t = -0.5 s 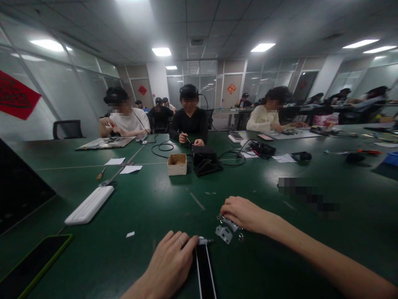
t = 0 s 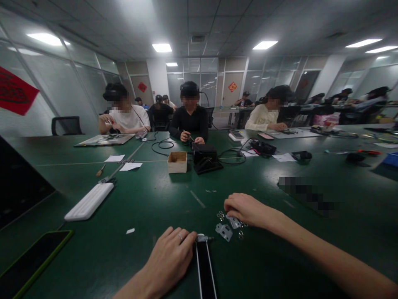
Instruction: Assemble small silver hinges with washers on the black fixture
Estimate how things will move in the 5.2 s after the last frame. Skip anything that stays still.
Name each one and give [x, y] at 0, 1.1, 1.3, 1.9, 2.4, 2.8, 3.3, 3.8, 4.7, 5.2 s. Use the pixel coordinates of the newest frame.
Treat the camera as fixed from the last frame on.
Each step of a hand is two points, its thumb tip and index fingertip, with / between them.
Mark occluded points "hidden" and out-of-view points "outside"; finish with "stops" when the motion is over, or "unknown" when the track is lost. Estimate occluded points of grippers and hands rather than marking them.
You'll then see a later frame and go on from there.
left hand: [189, 241]/[198, 239] [195, 253]/[200, 254] [194, 250]/[201, 247] [184, 239]/[192, 239] [185, 238]/[190, 236] [189, 242]/[195, 241] [192, 243]/[197, 239] [190, 242]/[196, 240] stops
right hand: [228, 214]/[227, 213] [204, 255]/[201, 256] [204, 249]/[201, 249] [213, 238]/[211, 241] [213, 239]/[214, 243] [213, 239]/[215, 243] [216, 232]/[216, 229] [238, 214]/[235, 213] [233, 209]/[230, 210] [217, 239]/[211, 240]

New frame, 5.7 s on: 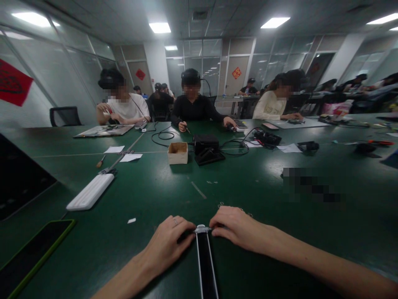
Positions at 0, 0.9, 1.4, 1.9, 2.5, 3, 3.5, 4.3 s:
right hand: [214, 234]/[210, 232] [206, 232]/[203, 230] [206, 233]/[200, 228] [208, 232]/[202, 227] [210, 236]/[201, 223] [256, 212]/[248, 211] [258, 210]/[252, 214] [247, 228]/[243, 225]

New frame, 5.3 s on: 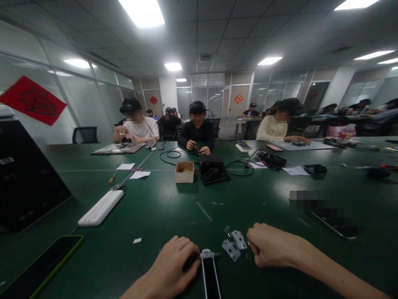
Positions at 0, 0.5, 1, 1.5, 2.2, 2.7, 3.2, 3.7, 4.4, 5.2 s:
left hand: [194, 260]/[199, 259] [195, 259]/[199, 259] [196, 259]/[200, 258] [195, 260]/[199, 258] [194, 258]/[198, 261] [195, 256]/[200, 260] [198, 255]/[201, 256] [200, 256]/[202, 256] [201, 256]/[202, 257] [196, 255]/[200, 257]
right hand: [264, 258]/[257, 256] [258, 253]/[253, 250] [253, 248]/[250, 244] [225, 250]/[222, 255] [223, 252]/[218, 255] [218, 258]/[213, 252] [319, 197]/[332, 196] [330, 213]/[327, 207] [328, 213]/[328, 208] [331, 211]/[328, 208]

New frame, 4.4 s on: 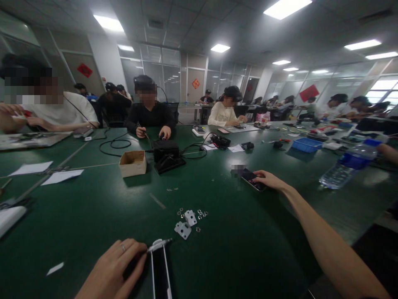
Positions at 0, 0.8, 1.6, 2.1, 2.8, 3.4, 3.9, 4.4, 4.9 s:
pair of silver hinge plates: [187, 224] [187, 224] [187, 224] [187, 224] [183, 228] [185, 199] [186, 199] [179, 201] [179, 201]
left hand: [145, 257]/[149, 255] [141, 257]/[148, 256] [140, 257]/[148, 256] [141, 257]/[148, 257] [141, 257]/[147, 258] [139, 260]/[146, 260] [139, 260]/[146, 260] [140, 262]/[146, 258] [140, 264]/[146, 258]

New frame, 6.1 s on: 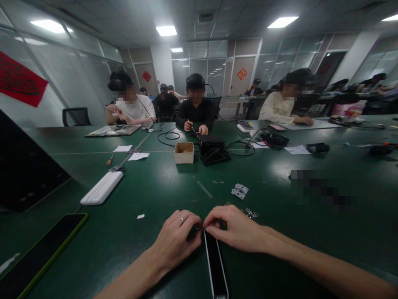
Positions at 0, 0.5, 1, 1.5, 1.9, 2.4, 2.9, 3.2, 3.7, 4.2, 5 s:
small silver washer: hidden hidden hidden hidden hidden [228, 199] [219, 224] [219, 225] [218, 227] hidden hidden
left hand: [197, 226]/[202, 227] [192, 233]/[195, 230] [194, 234]/[196, 231] [199, 230]/[201, 231] [196, 232]/[200, 229] [198, 234]/[200, 230] [195, 231]/[198, 233] [196, 231]/[199, 232] [196, 231]/[199, 233] stops
right hand: [209, 228]/[205, 231] [223, 226]/[224, 228] [223, 228]/[223, 230] [229, 210]/[229, 211] [231, 202]/[228, 201] [230, 203]/[230, 204] [224, 225]/[220, 228] [222, 225]/[220, 228] [221, 229]/[217, 228] [235, 201]/[233, 201] [229, 206]/[227, 207]

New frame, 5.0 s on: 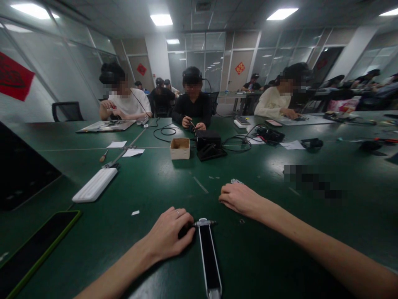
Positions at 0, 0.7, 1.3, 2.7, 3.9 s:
small silver washer: [220, 200] [207, 208] [205, 210] [212, 223] [211, 223]
left hand: [192, 228]/[193, 228] [193, 221]/[194, 216] [191, 226]/[194, 224] stops
right hand: [223, 201]/[221, 203] [209, 209]/[209, 213] [208, 213]/[206, 215] [215, 227]/[214, 224] [213, 227]/[213, 224]

